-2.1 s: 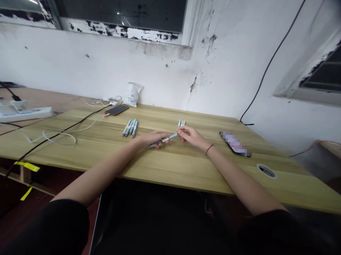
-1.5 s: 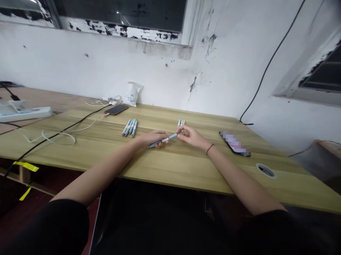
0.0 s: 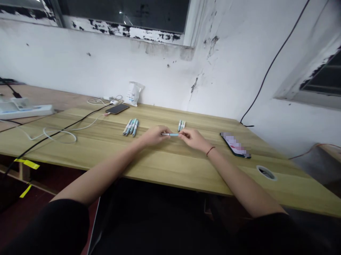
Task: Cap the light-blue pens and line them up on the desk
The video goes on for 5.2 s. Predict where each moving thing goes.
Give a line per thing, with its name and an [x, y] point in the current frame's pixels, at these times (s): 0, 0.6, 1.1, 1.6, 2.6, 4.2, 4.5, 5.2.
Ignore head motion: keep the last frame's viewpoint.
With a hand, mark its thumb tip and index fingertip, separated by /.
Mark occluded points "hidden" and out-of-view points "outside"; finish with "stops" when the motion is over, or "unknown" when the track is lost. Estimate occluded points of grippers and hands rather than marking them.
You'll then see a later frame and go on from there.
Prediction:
light-blue and white pen: [170, 135] [171, 133] [171, 133] [196, 127] [189, 127] [190, 127] [189, 127] [188, 125]
light-blue and white pen: [135, 128] [135, 128] [135, 128] [135, 128] [135, 128] [135, 128] [135, 128] [148, 125]
left hand: [171, 137]/[172, 135] [168, 138]/[170, 137] [167, 134]/[169, 133] [152, 123]/[153, 121] [154, 123]/[155, 124] unknown
right hand: [179, 135]/[179, 139] [181, 133]/[178, 132] [181, 132]/[178, 133] [199, 130]/[200, 135] [187, 131]/[189, 136] stops

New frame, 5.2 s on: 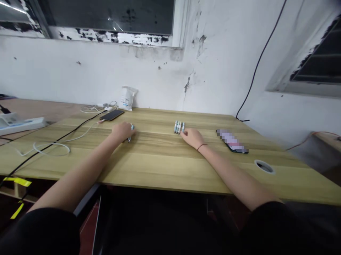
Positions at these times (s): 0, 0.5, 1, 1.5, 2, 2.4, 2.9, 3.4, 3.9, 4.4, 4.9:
light-blue and white pen: [143, 129] [154, 126] [167, 127] [173, 132] [173, 130] [171, 132] stops
right hand: [181, 132]/[185, 138] [171, 135]/[172, 138] [173, 135]/[172, 136] [180, 136]/[181, 139] [187, 131]/[185, 136] [180, 134]/[179, 135] [175, 131]/[176, 135] [175, 130]/[174, 132] [175, 131]/[175, 131] stops

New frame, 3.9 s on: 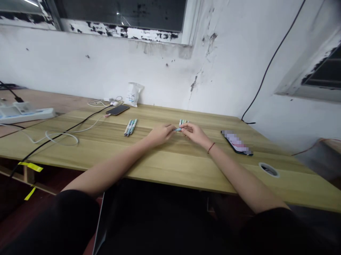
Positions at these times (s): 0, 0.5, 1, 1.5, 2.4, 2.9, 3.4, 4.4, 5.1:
light-blue and white pen: [176, 130] [176, 130] [176, 130] [173, 132] [174, 133] [170, 132] [163, 134] stops
left hand: [176, 132]/[176, 131] [175, 132]/[179, 129] [175, 133]/[177, 129] [176, 138]/[180, 130] [177, 133]/[177, 132] [170, 135]/[173, 132] [172, 132]/[169, 134] [174, 131]/[175, 132] [175, 132]/[174, 134]
right hand: [180, 129]/[180, 129] [180, 130]/[181, 131] [181, 129]/[181, 128] [180, 129]/[180, 128] [180, 132]/[178, 133] [181, 135]/[183, 138] [180, 136]/[182, 140] [179, 136]/[180, 139] [180, 135]/[181, 137]

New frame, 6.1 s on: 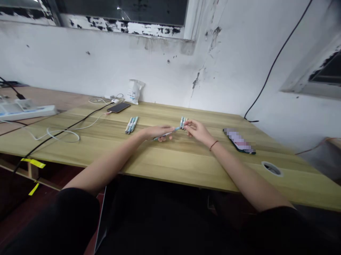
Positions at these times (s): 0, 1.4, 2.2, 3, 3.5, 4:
light-blue and white pen: [167, 134] [168, 136] [168, 137] [168, 136] [173, 129] [176, 125]
left hand: [176, 129]/[174, 134] [177, 133]/[175, 135] [177, 133]/[174, 138] [177, 132]/[173, 138] [169, 133]/[168, 135] [168, 127]/[169, 126]
right hand: [184, 127]/[184, 126] [183, 128]/[181, 132] [181, 131]/[182, 134] [182, 130]/[184, 136] [185, 128]/[183, 127] [187, 126]/[184, 129]

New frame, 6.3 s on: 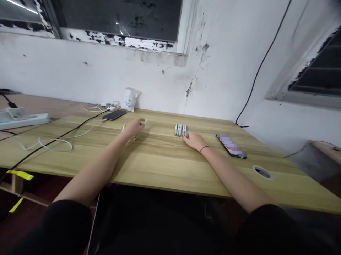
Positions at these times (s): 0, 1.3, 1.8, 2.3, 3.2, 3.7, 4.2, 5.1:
pale blue-green pen: [141, 129] [172, 135] [171, 136] [174, 133] [171, 137] stops
left hand: [146, 125]/[146, 120] [167, 135]/[167, 134] [166, 137]/[167, 136] [167, 132]/[168, 133] [171, 138]/[172, 139] [173, 136]/[173, 139] [176, 140]/[176, 139] [171, 139]/[176, 136]
right hand: [185, 137]/[186, 138] [182, 139]/[182, 143] [183, 137]/[181, 140] [183, 138]/[182, 142] [177, 137]/[178, 140] [176, 134]/[177, 141] [177, 135]/[178, 138] [176, 136]/[177, 135]

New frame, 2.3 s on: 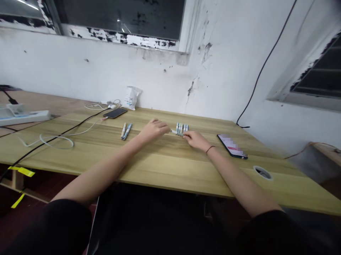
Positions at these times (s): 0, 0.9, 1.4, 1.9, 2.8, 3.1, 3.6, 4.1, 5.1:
pale blue-green pen: [175, 132] [173, 136] [173, 136] [172, 137] [172, 137] [172, 137] [170, 137] [165, 142] [163, 140]
left hand: [168, 131]/[169, 132] [173, 137]/[173, 139] [174, 135]/[174, 139] [177, 139]/[177, 138] [172, 138]/[177, 135] [174, 140]/[177, 135] [173, 140]/[176, 137] [175, 139]/[174, 137] [167, 138]/[169, 136]
right hand: [184, 137]/[183, 141] [178, 136]/[179, 139] [177, 133]/[178, 140] [178, 134]/[179, 138] [178, 135]/[178, 134] [177, 135]/[176, 134] [179, 133]/[178, 134] [176, 135]/[175, 137] [178, 135]/[177, 135]

